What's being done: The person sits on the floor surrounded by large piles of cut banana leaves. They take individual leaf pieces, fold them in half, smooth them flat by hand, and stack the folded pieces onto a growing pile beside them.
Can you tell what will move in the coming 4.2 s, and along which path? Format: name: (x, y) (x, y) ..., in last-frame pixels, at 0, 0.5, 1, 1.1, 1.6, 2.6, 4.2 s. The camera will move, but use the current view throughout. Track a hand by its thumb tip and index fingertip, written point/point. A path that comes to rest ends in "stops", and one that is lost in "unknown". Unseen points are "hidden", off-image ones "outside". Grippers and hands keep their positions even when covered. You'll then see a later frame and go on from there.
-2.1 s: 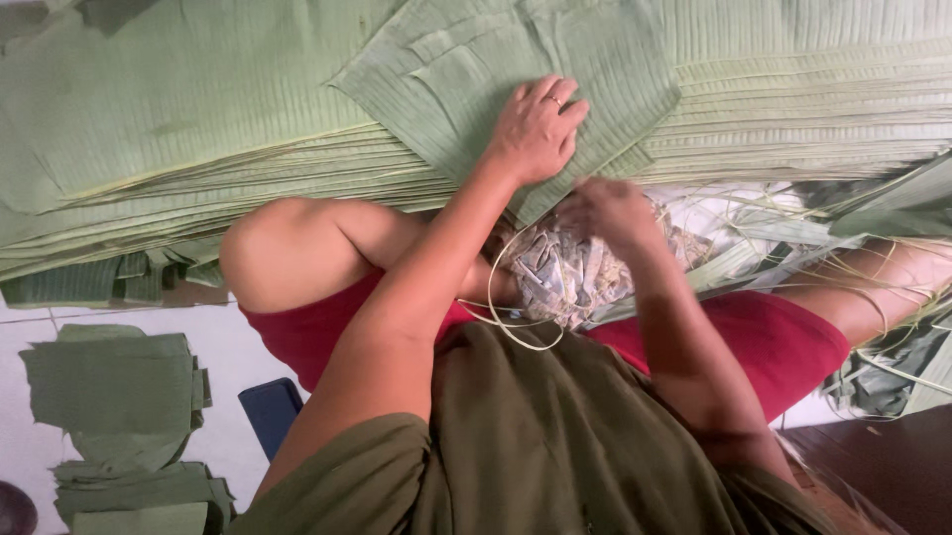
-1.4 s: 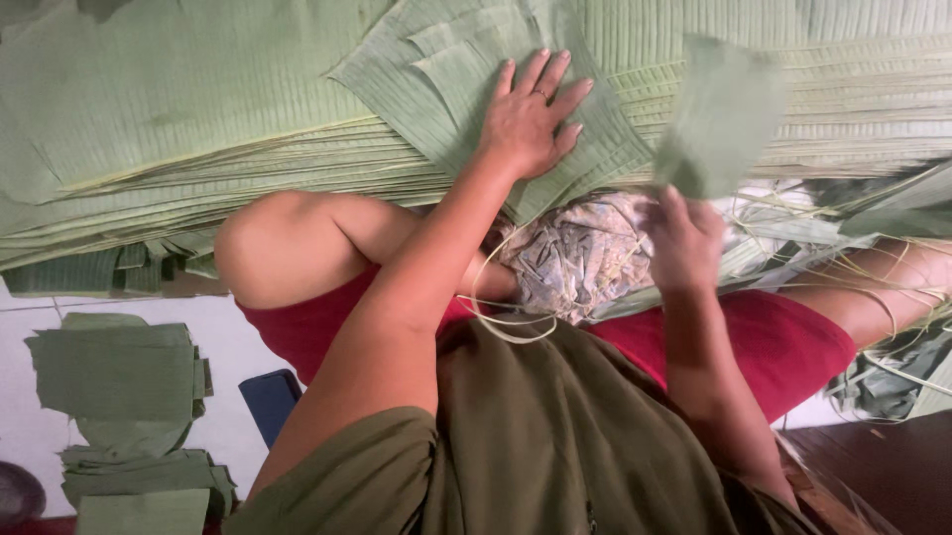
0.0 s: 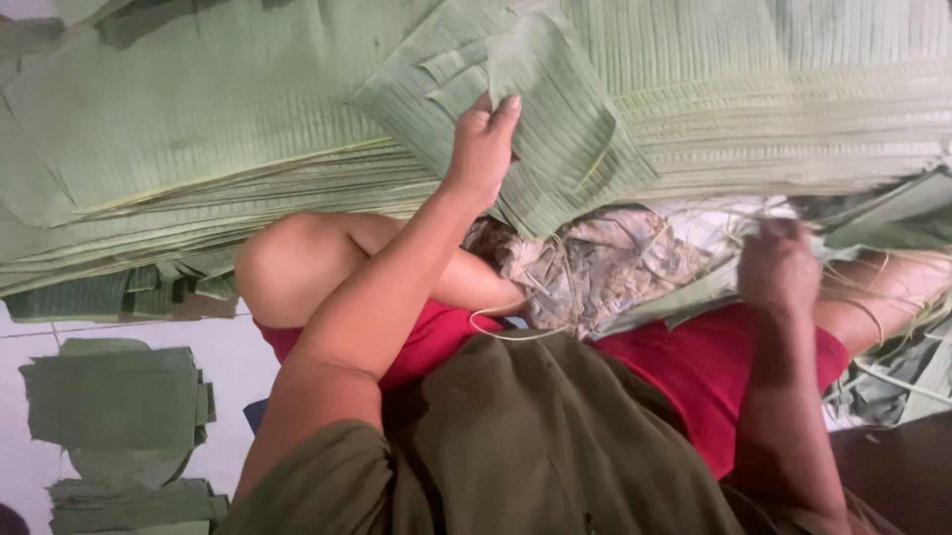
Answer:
stack of cut banana leaf pieces: (513, 119) (513, 119) (513, 119) (513, 119) (483, 118) (573, 40) outside
small banana leaf piece: (518, 62) (619, 5) hidden hidden hidden hidden hidden
left hand: (520, 109)/(532, 105) (548, 132)/(535, 106) (526, 153)/(512, 149) (478, 162)/(450, 176) (467, 165)/(433, 174) (475, 121)/(466, 73) (537, 205)/(533, 181)
right hand: (740, 238)/(757, 214) (648, 61)/(644, 62) outside outside (575, 147)/(593, 135) (585, 139)/(604, 114) outside

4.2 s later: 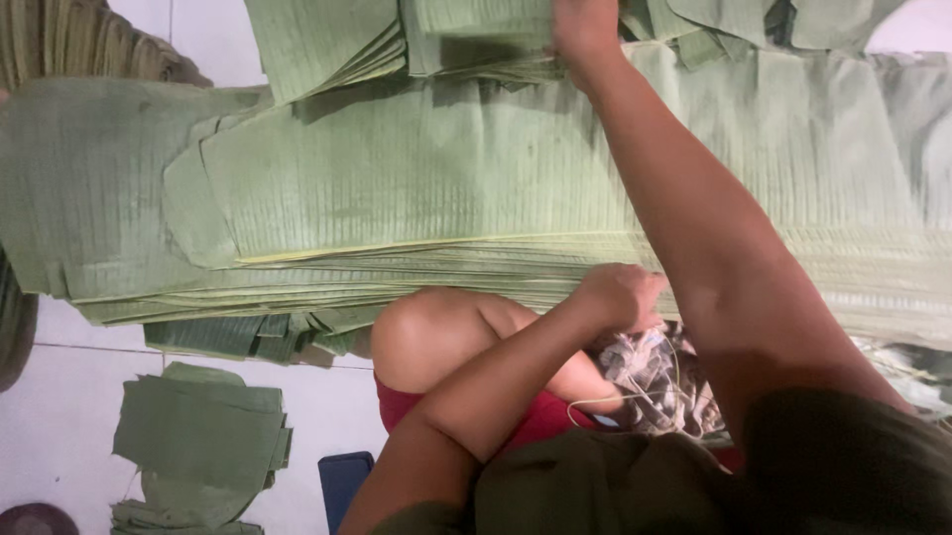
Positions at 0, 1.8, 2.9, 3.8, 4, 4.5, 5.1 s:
stack of cut banana leaf pieces: (491, 22) (493, 66) hidden hidden hidden hidden hidden
long banana leaf: (506, 163) (887, 257) (888, 268) outside outside (887, 282) (910, 292)
narrow banana leaf strip: hidden hidden (758, 438) outside outside hidden hidden
left hand: (659, 321)/(653, 294) (662, 298)/(695, 266) (693, 260)/(705, 220) (722, 293)/(745, 277) (733, 290)/(748, 259) (706, 207)/(708, 173) (708, 260)/(734, 228)
right hand: outside outside (698, 385)/(693, 388) (803, 325)/(787, 335) outside (645, 349)/(635, 368) (814, 435)/(818, 424)

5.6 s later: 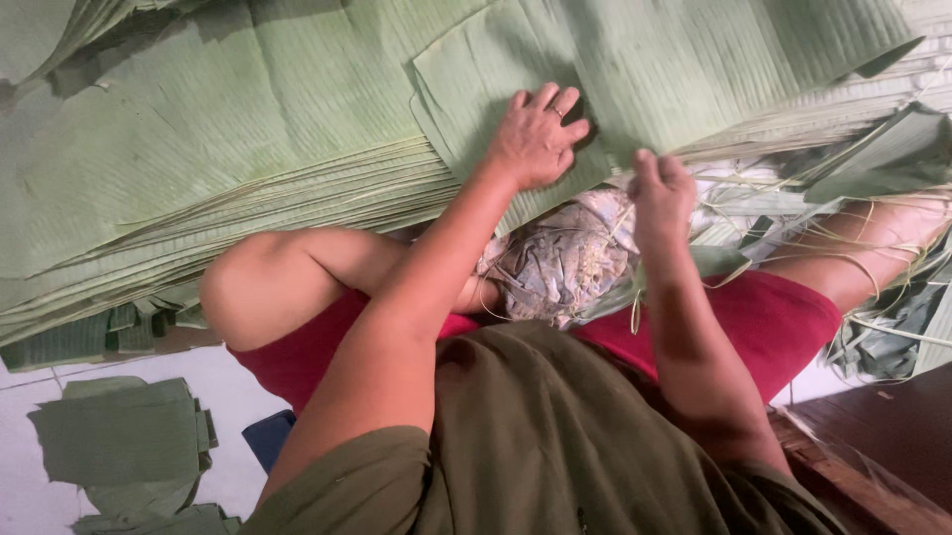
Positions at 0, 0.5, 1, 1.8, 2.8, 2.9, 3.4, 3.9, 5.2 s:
long banana leaf: (729, 67) (673, 99) (620, 83) (629, 71) (625, 87) (615, 78) (620, 83) (666, 45) (624, 83)
left hand: (567, 146)/(585, 123) (512, 24)/outside (548, 101)/(551, 46) (566, 138)/(582, 112) (525, 55)/(517, 16) (541, 86)/(542, 43) (545, 114)/(552, 75) (573, 145)/(591, 120) (548, 118)/(556, 78)
right hand: (641, 150)/(635, 170) (602, 240)/(580, 252) (511, 232)/(504, 235) (652, 131)/(643, 139) (537, 244)/(529, 249) (524, 245)/(520, 250) (724, 266)/(725, 270) (636, 133)/(635, 144) (675, 293)/(667, 296)

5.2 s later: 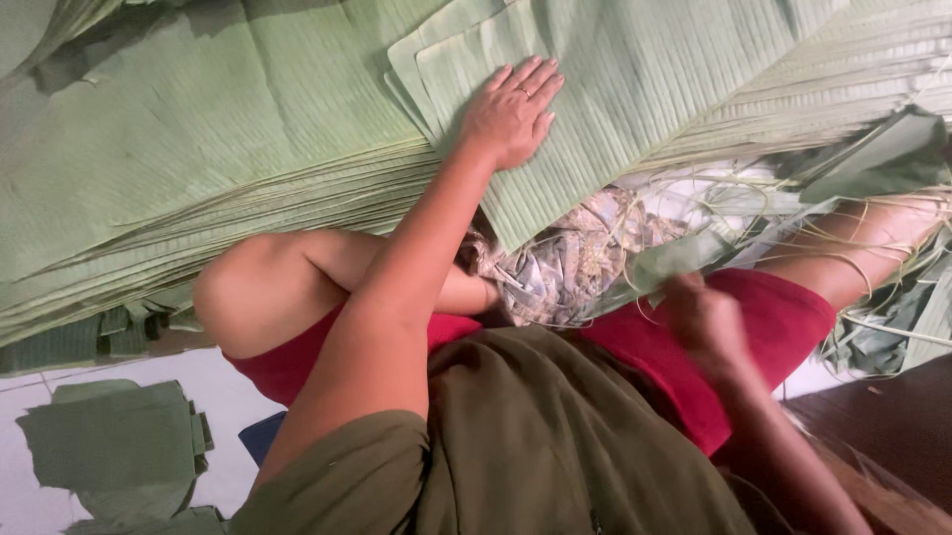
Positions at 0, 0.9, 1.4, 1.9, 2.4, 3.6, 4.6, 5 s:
long banana leaf: (625, 82) (698, 56) (575, 114) (542, 115) (548, 93) (525, 149) hidden hidden
stack of torn banana leaf squares: (416, 67) (416, 67) (416, 67) (416, 67) (416, 67) (416, 67) (492, 118) (502, 99)
left hand: (547, 116)/(556, 76) (585, 133)/(600, 85) (534, 59)/(526, 21) (537, 107)/(540, 66) (552, 130)/(562, 106) (548, 120)/(540, 70) (468, 172)/(448, 166) (460, 146)/(449, 139)
right hand: (672, 292)/(665, 295) (700, 166)/(691, 171) (563, 249)/(550, 252) (698, 257)/(700, 256) (613, 119)/(615, 128) (625, 262)/(635, 269) (555, 121)/(581, 110) (550, 111)/(573, 113)

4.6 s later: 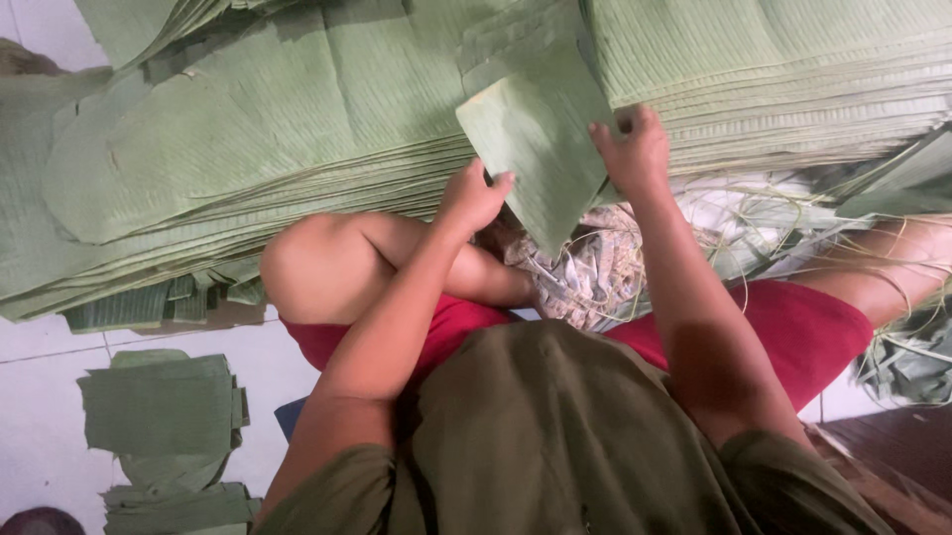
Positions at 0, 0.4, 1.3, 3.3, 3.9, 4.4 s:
stack of torn banana leaf squares: (535, 126) (546, 109) (547, 101) hidden hidden hidden
large banana leaf: (297, 111) (297, 111) (297, 111) (515, 53) (724, 62) (721, 57)
left hand: (511, 174)/(491, 170) (504, 149)/(493, 145) (492, 149)/(496, 132) (516, 142)/(519, 127) (529, 162)/(549, 126) (556, 173)/(557, 115)
right hand: (596, 130)/(621, 121) (592, 119)/(613, 124) (593, 144)/(611, 130) (612, 117)/(581, 137) (890, 144)/(875, 161) (649, 129)/(633, 143)

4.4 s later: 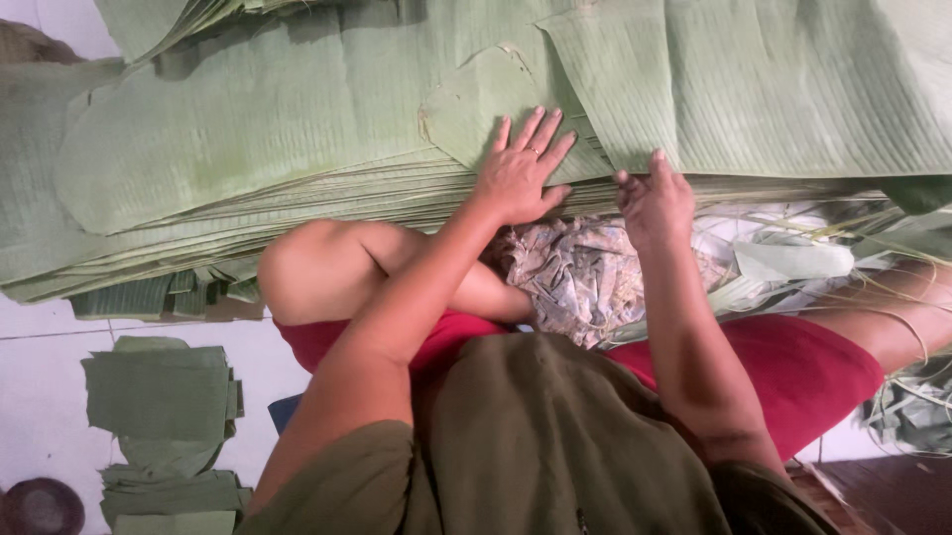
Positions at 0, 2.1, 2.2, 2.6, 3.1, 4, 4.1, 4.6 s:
large banana leaf: (744, 89) (758, 131) (763, 128) (755, 109) (672, 85) (736, 79) (731, 89) (702, 94)
rounded banana leaf tip: (488, 111) outside outside hidden hidden hidden hidden hidden
left hand: (565, 192)/(570, 133) outside outside outside (497, 97)/(498, 67) (557, 150)/(550, 105) (557, 150)/(545, 109) (530, 114)/(521, 135)
right hand: (664, 153)/(647, 166) (680, 248)/(661, 258) (683, 245)/(664, 253) (706, 212)/(683, 224) (536, 206)/(530, 216) (676, 211)/(664, 210) (684, 227)/(671, 225) (679, 223)/(683, 230)

